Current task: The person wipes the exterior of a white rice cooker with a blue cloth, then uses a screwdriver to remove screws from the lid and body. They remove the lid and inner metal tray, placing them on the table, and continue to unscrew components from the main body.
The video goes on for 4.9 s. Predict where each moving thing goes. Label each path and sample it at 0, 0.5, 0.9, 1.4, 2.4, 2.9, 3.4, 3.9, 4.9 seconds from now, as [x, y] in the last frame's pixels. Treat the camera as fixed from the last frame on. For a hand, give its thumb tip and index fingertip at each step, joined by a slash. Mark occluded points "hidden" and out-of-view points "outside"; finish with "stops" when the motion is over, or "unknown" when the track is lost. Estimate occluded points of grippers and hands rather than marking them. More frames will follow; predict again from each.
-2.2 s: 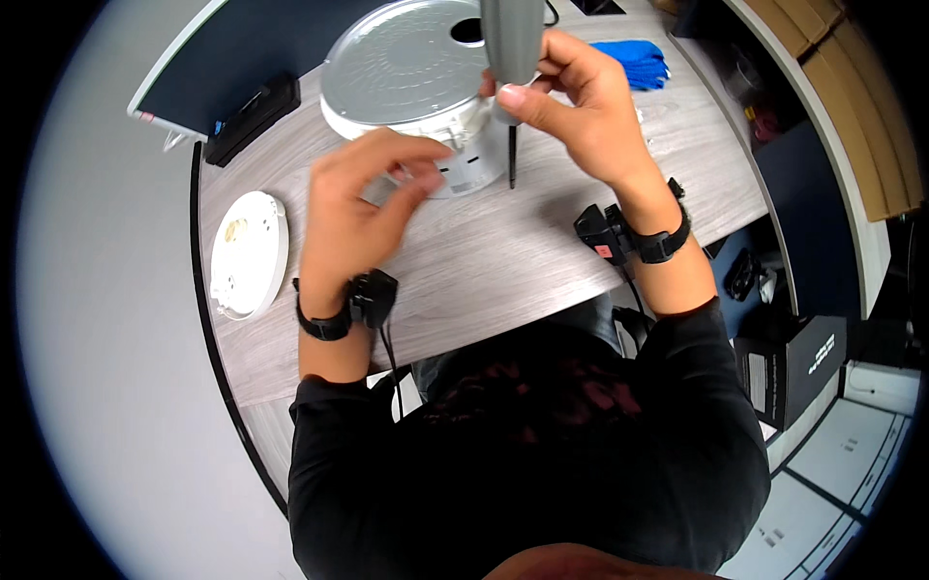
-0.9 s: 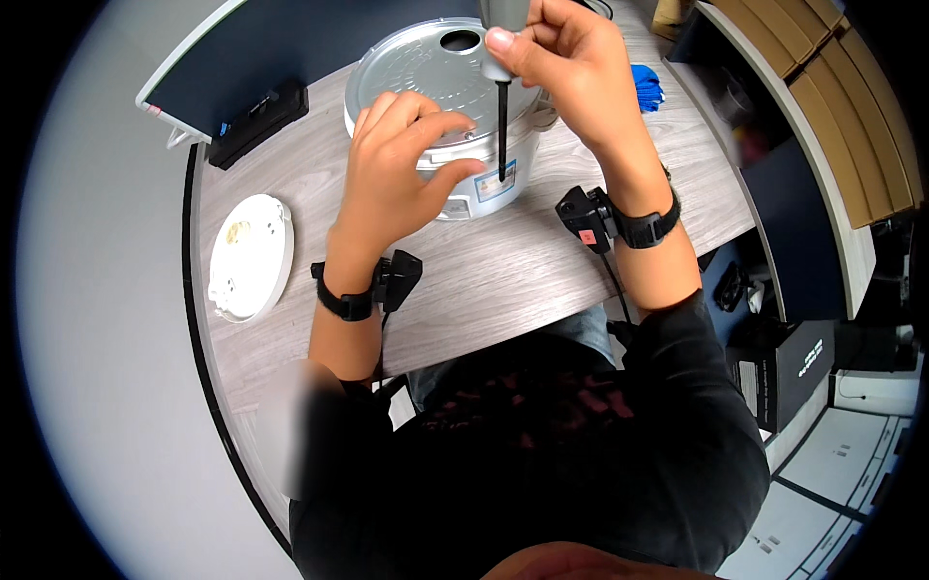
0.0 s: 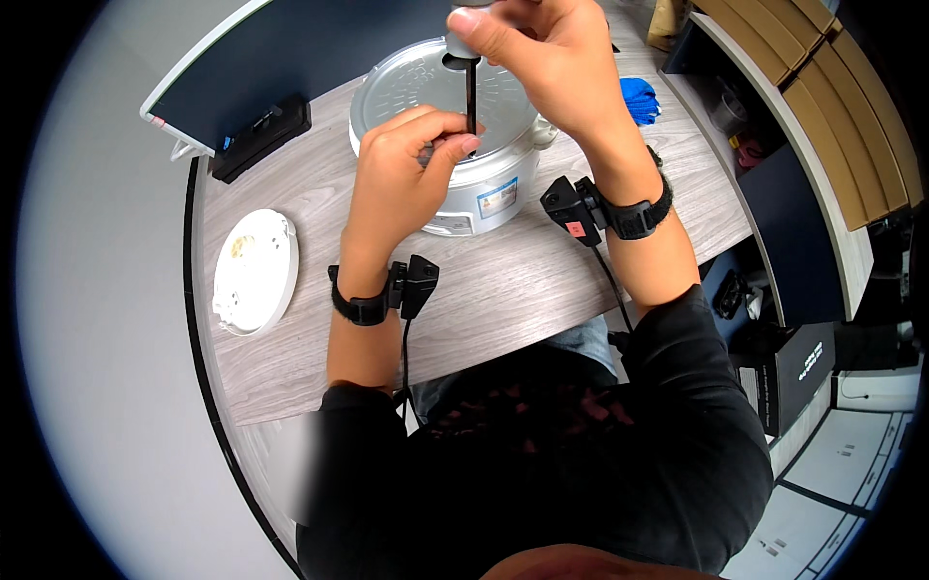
gray-handled screwdriver: [467, 41] [470, 51] [458, 45] [461, 48] [459, 40] [458, 39] [477, 27] [472, 23] [488, 31]
left hand: [473, 139]/[473, 130] [475, 142]/[477, 133] [470, 131]/[476, 128] [481, 127]/[476, 128] [480, 126]/[480, 129] [479, 127]/[474, 123] [483, 131]/[471, 129] [486, 135]/[472, 129] [469, 149]/[476, 105]
right hand: [450, 20]/[475, 15] [463, 52]/[439, 15] [448, 43]/[447, 34] [430, 62]/[434, 23] [463, 36]/[448, 2] [464, 32]/[454, 0] [435, 54]/[437, 15] [444, 40]/[432, 8] [469, 30]/outside

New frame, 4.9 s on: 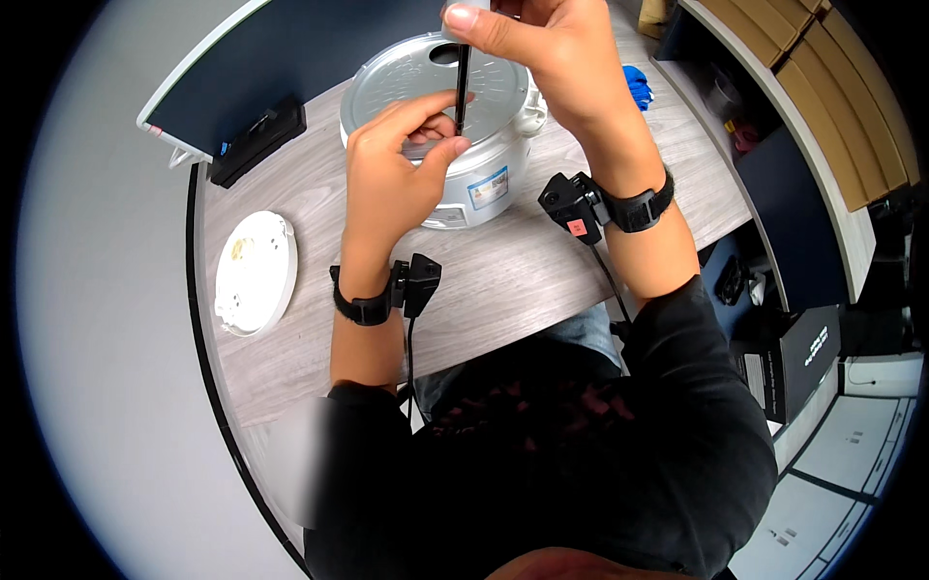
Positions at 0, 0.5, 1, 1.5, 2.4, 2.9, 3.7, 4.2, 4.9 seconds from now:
white rice cooker with metal inner lid: [440, 129] [440, 129] [440, 129] [440, 129] [440, 129] [439, 130] [458, 133] stops
gray-handled screwdriver: [466, 22] [671, 123] [699, 174] [692, 178] [547, 150] [485, 159] [509, 79] [494, 41] [472, 49]
small silver screw: [459, 136] [582, 193] [615, 199] hidden hidden hidden hidden hidden hidden
left hand: [458, 140]/[462, 96] [579, 194]/[600, 168] [611, 197]/[609, 192] [617, 194]/[615, 189] [443, 192]/[432, 169] [393, 179]/[382, 138] [499, 190]/[484, 147] [481, 137]/[482, 128] [480, 142]/[474, 137]
right hand: [447, 22]/outside [680, 119]/[672, 84] [696, 166]/[696, 154] [688, 172]/[689, 160] [519, 154]/[514, 118] [460, 157]/[453, 135] [476, 54]/[479, 49] [472, 3]/[470, 0] [469, 30]/[425, 5]

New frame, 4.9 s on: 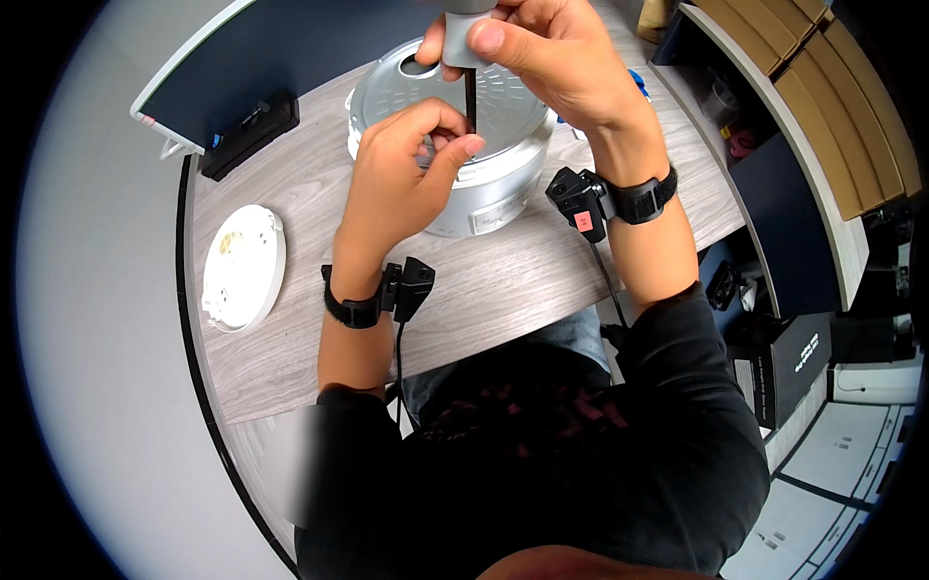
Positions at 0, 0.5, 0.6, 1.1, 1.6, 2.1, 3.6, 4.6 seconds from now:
gray-handled screwdriver: [467, 43] [469, 36] [482, 32] [470, 33] [479, 24] [462, 34] [456, 30] [701, 166]
small silver screw: [473, 158] [475, 156] [475, 156] [474, 157] hidden hidden [472, 154] [604, 205]
left hand: [473, 139]/[466, 134] [484, 130]/[479, 131] [488, 133]/[473, 135] [476, 132]/[484, 125] [481, 131]/[472, 127] [483, 139]/[463, 133] [466, 159]/[480, 128] [605, 203]/[623, 189]
right hand: [465, 24]/outside [471, 29]/[447, 16] [459, 37]/[443, 23] [474, 21]/outside [445, 40]/[435, 4] [450, 27]/[441, 8] [437, 48]/outside [706, 167]/[696, 156]

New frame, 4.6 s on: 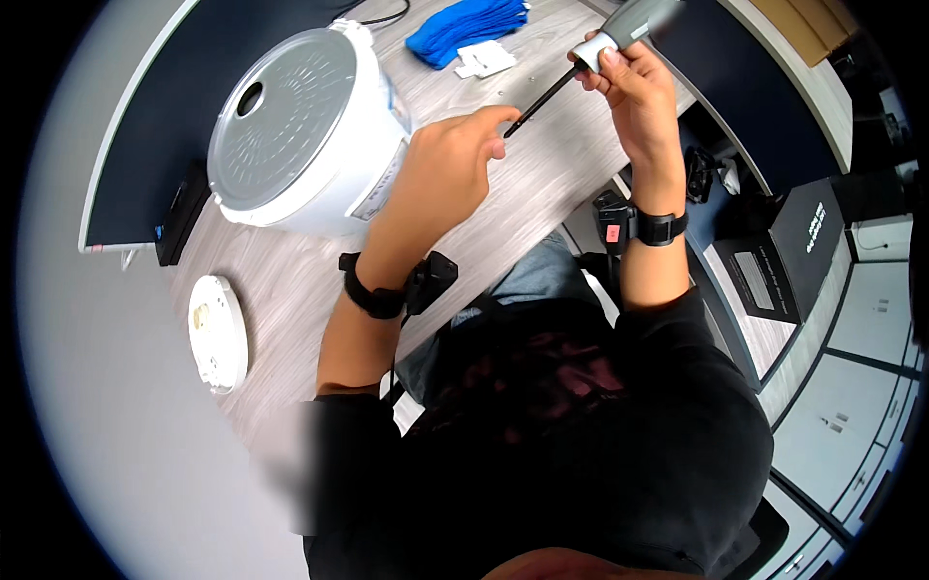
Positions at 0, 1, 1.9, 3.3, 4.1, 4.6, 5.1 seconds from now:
white rice cooker with metal inner lid: [308, 133] [308, 133] [308, 133] [313, 143] [298, 150] [276, 162] [276, 162]
gray-handled screwdriver: [594, 51] [623, 80] [511, 71] [347, 173] [374, 119] [299, 80] [221, 80]
left hand: [493, 138]/[508, 114] [529, 126]/[526, 125] [446, 237]/[455, 189] [346, 195]/[300, 162] [350, 204]/[305, 178] [315, 173]/[304, 140] [295, 144]/[303, 121]
right hand: [598, 49]/[585, 42] [622, 77]/[615, 70] [495, 59]/[485, 45] [331, 178]/[320, 142] [350, 117]/[350, 100] [260, 80]/[276, 71] [178, 75]/[196, 63]

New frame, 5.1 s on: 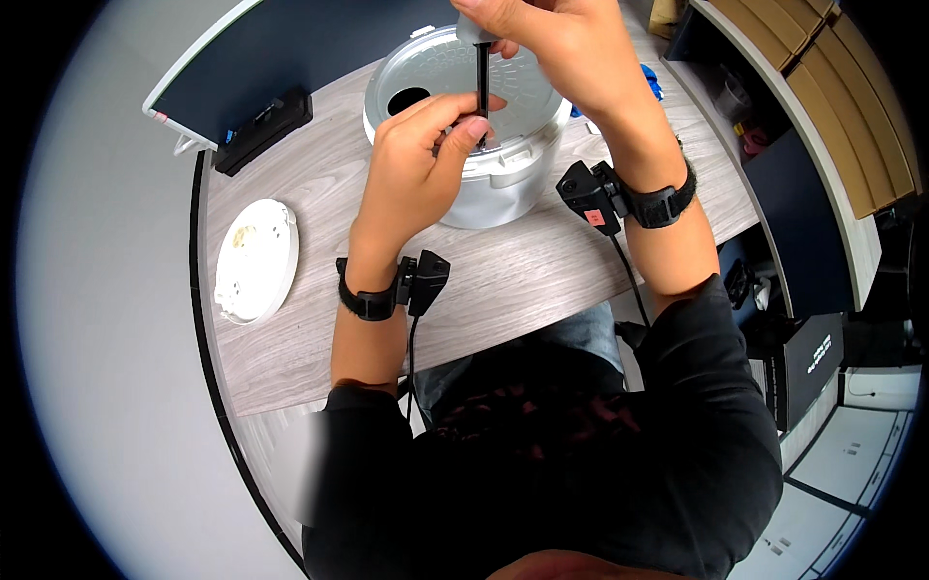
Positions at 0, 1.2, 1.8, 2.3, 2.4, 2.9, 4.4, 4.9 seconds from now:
gray-handled screwdriver: [480, 26] [471, 29] [468, 29] [457, 29] [469, 28] [452, 26] [472, 23] [474, 26]
left hand: [486, 122]/[498, 106] [493, 126]/[474, 132] [488, 123]/[495, 114] [492, 126]/[477, 128] [493, 127]/[476, 128] [487, 125]/[490, 117] [489, 155]/[488, 115] [486, 151]/[488, 116]
right hand: outside [459, 27]/outside [452, 32]/outside [437, 36]/[443, 14] [430, 44]/[437, 22] [455, 13]/outside [446, 22]/[443, 2] [449, 16]/outside

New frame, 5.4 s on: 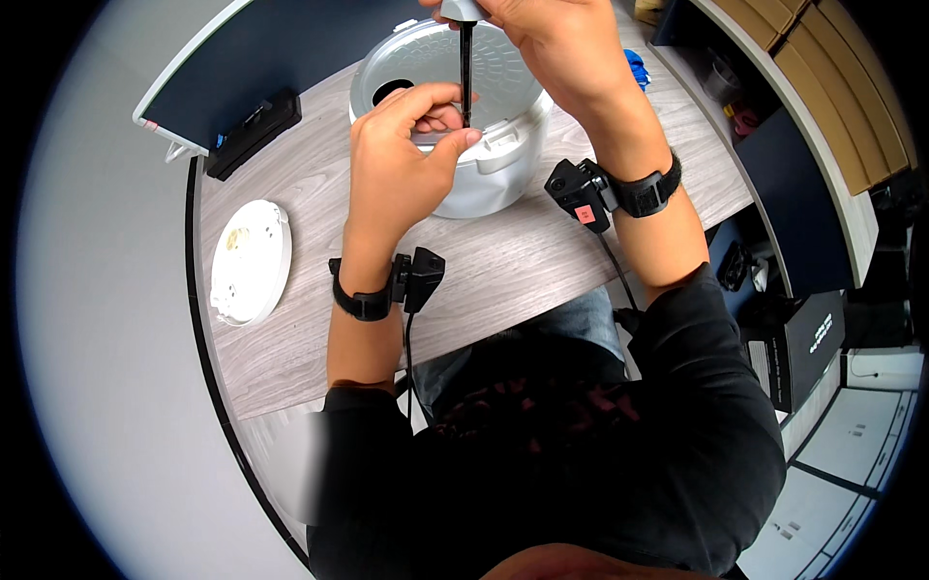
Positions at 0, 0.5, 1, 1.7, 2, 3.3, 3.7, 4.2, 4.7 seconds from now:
gray-handled screwdriver: [463, 9] [479, 8] [649, 89] [711, 165] [709, 166] [471, 148] [500, 117] [502, 36] [471, 8]
small silver screw: [467, 129] [470, 125] [571, 182] [634, 200] [632, 202] hidden hidden hidden hidden
left hand: [472, 134]/[470, 102] [473, 125]/[470, 96] [569, 187]/[583, 157] [631, 201]/[625, 195] [630, 198]/[621, 194] [385, 160]/[378, 122] [455, 171]/[429, 134] [484, 149]/[471, 126] [473, 108]/[480, 103]
right hand: outside outside [667, 77]/[662, 41] [720, 160]/[722, 147] [718, 161]/[719, 149] [452, 143]/[456, 89] [477, 103]/[485, 59] [487, 6]/outside outside

